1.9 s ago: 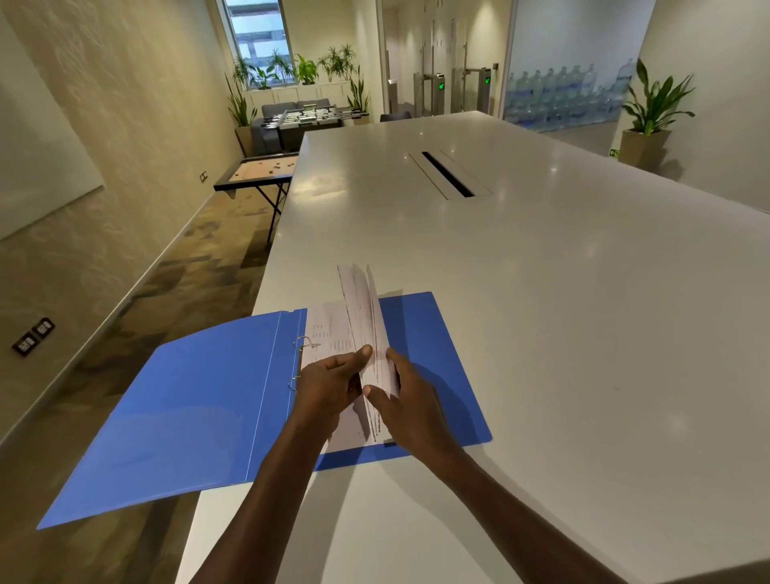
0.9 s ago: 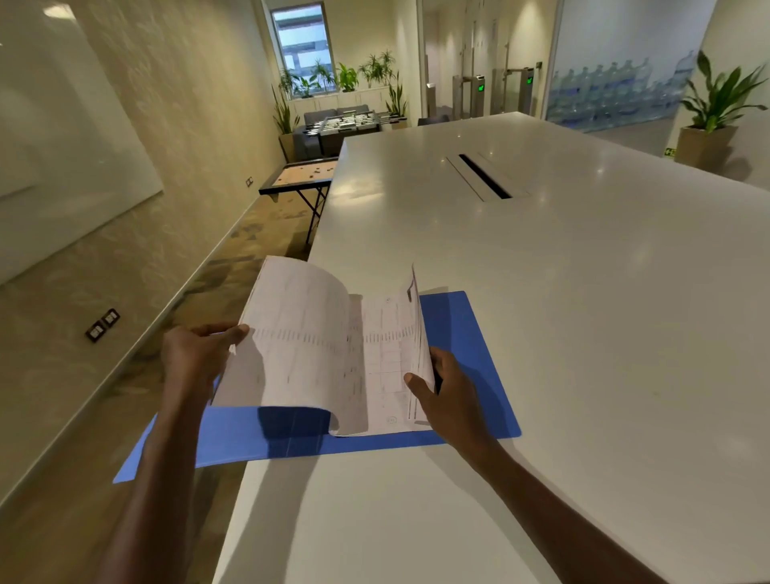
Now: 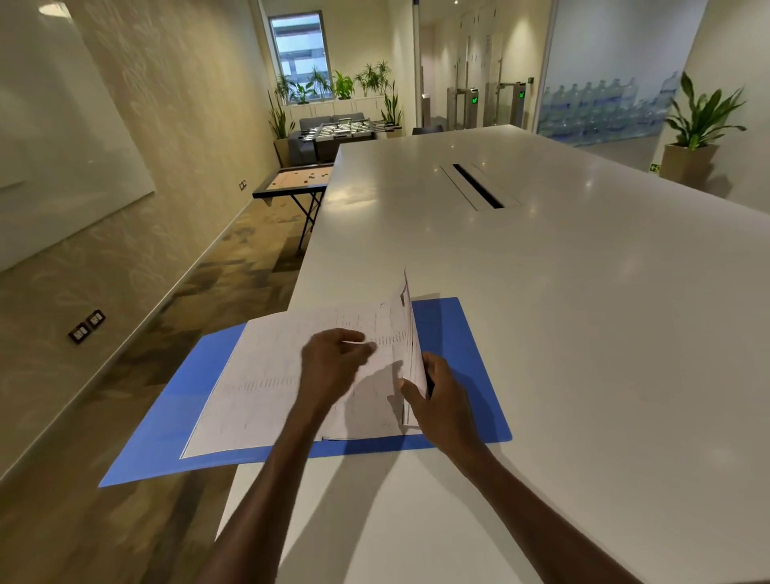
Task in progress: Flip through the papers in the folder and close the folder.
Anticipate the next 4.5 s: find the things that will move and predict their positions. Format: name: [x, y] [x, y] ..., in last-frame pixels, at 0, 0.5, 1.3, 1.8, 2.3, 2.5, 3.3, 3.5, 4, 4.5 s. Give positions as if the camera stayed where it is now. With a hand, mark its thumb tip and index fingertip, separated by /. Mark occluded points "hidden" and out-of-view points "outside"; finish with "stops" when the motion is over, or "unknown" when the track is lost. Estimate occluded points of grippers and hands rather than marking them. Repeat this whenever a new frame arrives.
stack of printed white papers: [315, 376] [326, 374] [347, 367] [330, 363] [327, 373] [328, 372] [326, 374] [324, 375] [331, 372] [330, 361]
left hand: [373, 342]/[363, 338] [407, 362]/[404, 364] [331, 320]/[327, 314] [230, 336]/[223, 332] [213, 374]/[195, 382] [248, 349]/[213, 350] [418, 363]/[415, 362] [417, 357]/[411, 362] [393, 334]/[388, 340] [271, 305]/[270, 311]
right hand: [402, 376]/[417, 359] [401, 376]/[417, 358] [422, 364]/[434, 348] [420, 367]/[430, 352] [420, 367]/[430, 351] [421, 368]/[431, 350] [406, 379]/[426, 356] [408, 376]/[427, 357] [420, 367]/[434, 351] [419, 369]/[431, 354]

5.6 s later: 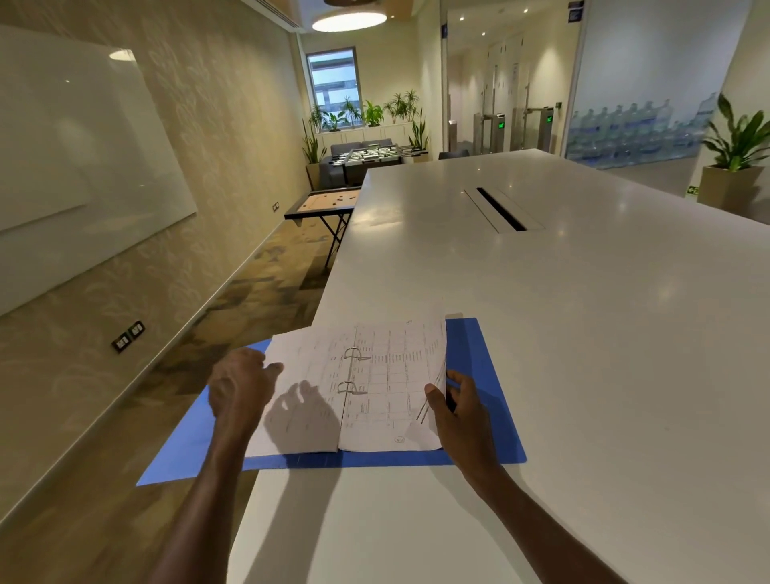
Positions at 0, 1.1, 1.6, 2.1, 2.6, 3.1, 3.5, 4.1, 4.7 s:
stack of printed white papers: [346, 388] [340, 387] [354, 383] [347, 376] [341, 385] [343, 389] [339, 390] [339, 389] [320, 383]
left hand: [280, 362]/[265, 365] [437, 377]/[430, 379] [378, 336]/[374, 341] [280, 319]/[275, 315] [223, 362]/[215, 364] [303, 360]/[291, 361] [435, 376]/[422, 368] [435, 379]/[427, 382] [370, 312]/[369, 315]
right hand: [433, 388]/[444, 374] [423, 392]/[448, 370] [445, 379]/[459, 368] [443, 380]/[456, 367] [443, 381]/[453, 368] [443, 380]/[454, 369] [441, 382]/[452, 369] [451, 383]/[448, 374] [443, 385]/[449, 373]

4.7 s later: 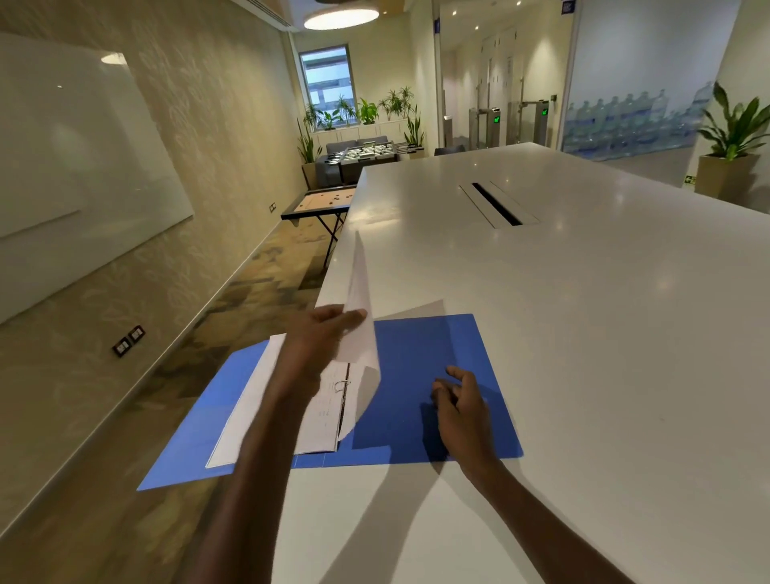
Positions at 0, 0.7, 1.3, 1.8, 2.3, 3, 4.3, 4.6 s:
stack of printed white papers: [315, 383] [287, 391] [296, 388] [298, 382] [294, 382] [320, 329] [349, 324] [322, 333]
left hand: [363, 311]/[362, 314] [231, 414]/[224, 422] [303, 401]/[252, 418] [293, 393]/[254, 407] [238, 370]/[238, 391] [306, 312]/[310, 318] [332, 315]/[334, 327] [290, 307]/[300, 308]

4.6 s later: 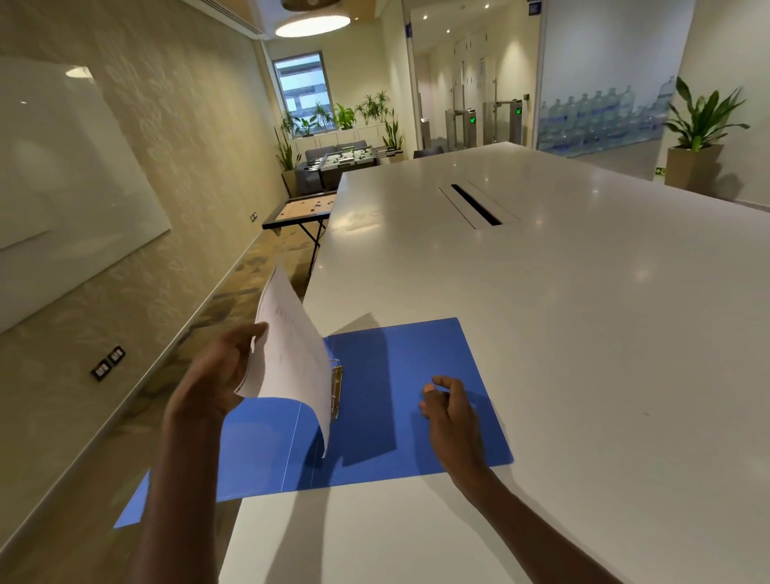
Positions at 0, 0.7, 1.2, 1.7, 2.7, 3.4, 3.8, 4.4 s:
blue ring binder: [322, 414] [322, 414] [322, 414] [322, 414] [287, 423] [386, 391] [392, 392] [392, 392]
stack of printed white papers: [292, 359] [377, 385] [393, 389] [363, 452] [363, 452] [363, 452] hidden hidden
left hand: [267, 325]/[279, 324] [389, 366]/[391, 368] [423, 388]/[414, 403] [300, 375]/[302, 385] [148, 403]/[98, 436] [353, 345]/[366, 351] [407, 391]/[400, 383] [414, 418]/[406, 392]
right hand: [430, 387]/[431, 380] [433, 383]/[432, 380] [450, 373]/[455, 366] [439, 421]/[451, 401] [428, 422]/[453, 405] [511, 380]/[482, 391] [476, 414]/[484, 394] [448, 446]/[456, 406]

